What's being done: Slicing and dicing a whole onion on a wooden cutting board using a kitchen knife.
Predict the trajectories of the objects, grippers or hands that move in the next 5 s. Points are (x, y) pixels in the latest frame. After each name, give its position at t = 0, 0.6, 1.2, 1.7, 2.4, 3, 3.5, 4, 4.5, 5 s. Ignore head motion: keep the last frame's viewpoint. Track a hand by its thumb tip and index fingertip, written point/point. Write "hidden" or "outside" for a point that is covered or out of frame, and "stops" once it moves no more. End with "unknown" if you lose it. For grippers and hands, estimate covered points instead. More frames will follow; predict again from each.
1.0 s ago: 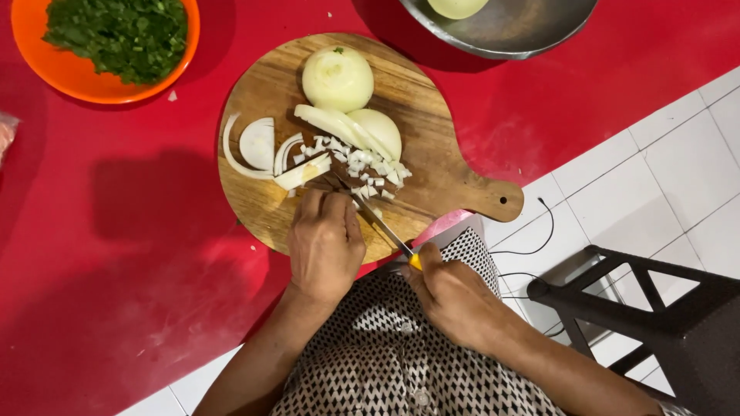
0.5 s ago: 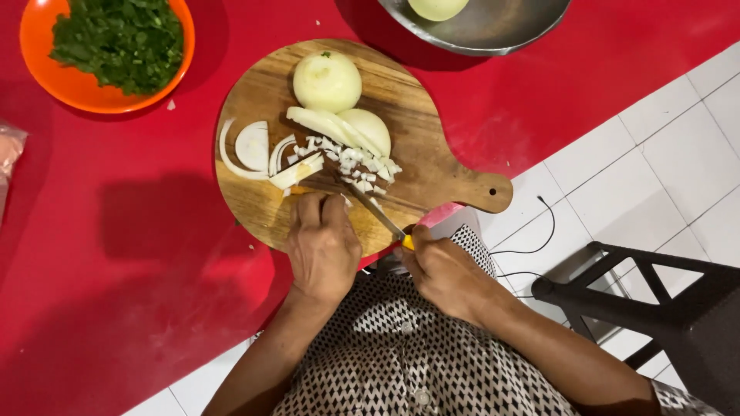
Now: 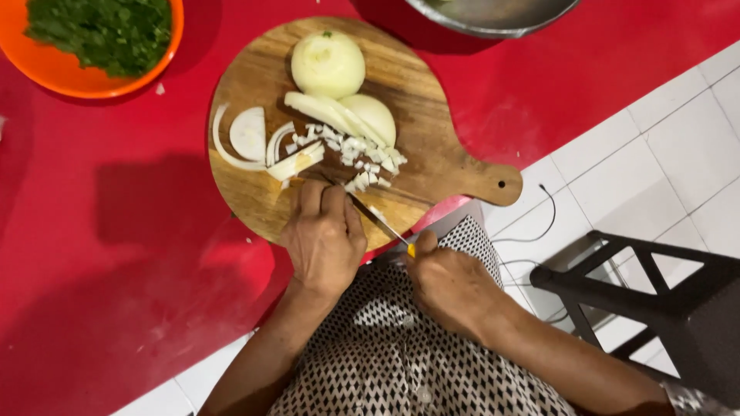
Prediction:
yellow-handled kitchen knife: (384, 225) (397, 202) (415, 203) (406, 199) (398, 205) (384, 206) (389, 206) (391, 197) stops
left hand: (344, 200)/(342, 204) (337, 205)/(341, 198) (335, 193)/(358, 164) (288, 176)/(284, 156) (300, 186)/(297, 154) (291, 177)/(293, 150) (301, 178)/(299, 155) (291, 189)/(307, 164) (295, 186)/(304, 163) (293, 183)/(302, 163)
right hand: (398, 265)/(416, 255) (421, 234)/(432, 218) (448, 232)/(457, 215) (433, 227)/(448, 221) (430, 237)/(441, 233) (422, 238)/(425, 210) (429, 239)/(434, 201) (428, 230)/(438, 192) (432, 225)/(442, 185) (447, 221)/(445, 187)

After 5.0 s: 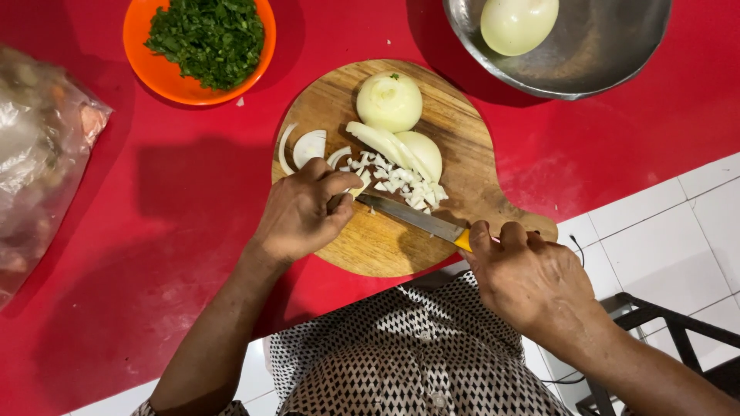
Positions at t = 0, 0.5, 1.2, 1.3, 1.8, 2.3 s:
yellow-handled kitchen knife: (432, 225) (438, 235) (438, 234) (436, 238) (431, 238) (427, 247)
left hand: (344, 198)/(355, 181) (349, 203)/(358, 180) (283, 241)/(271, 249) (289, 242)/(268, 248) (286, 219)/(281, 197) (250, 123)/(239, 97)
right hand: (482, 257)/(484, 225) (460, 277)/(468, 272) (464, 285)/(470, 279) (462, 287)/(470, 285) (452, 288)/(455, 284) (451, 296)/(450, 278)

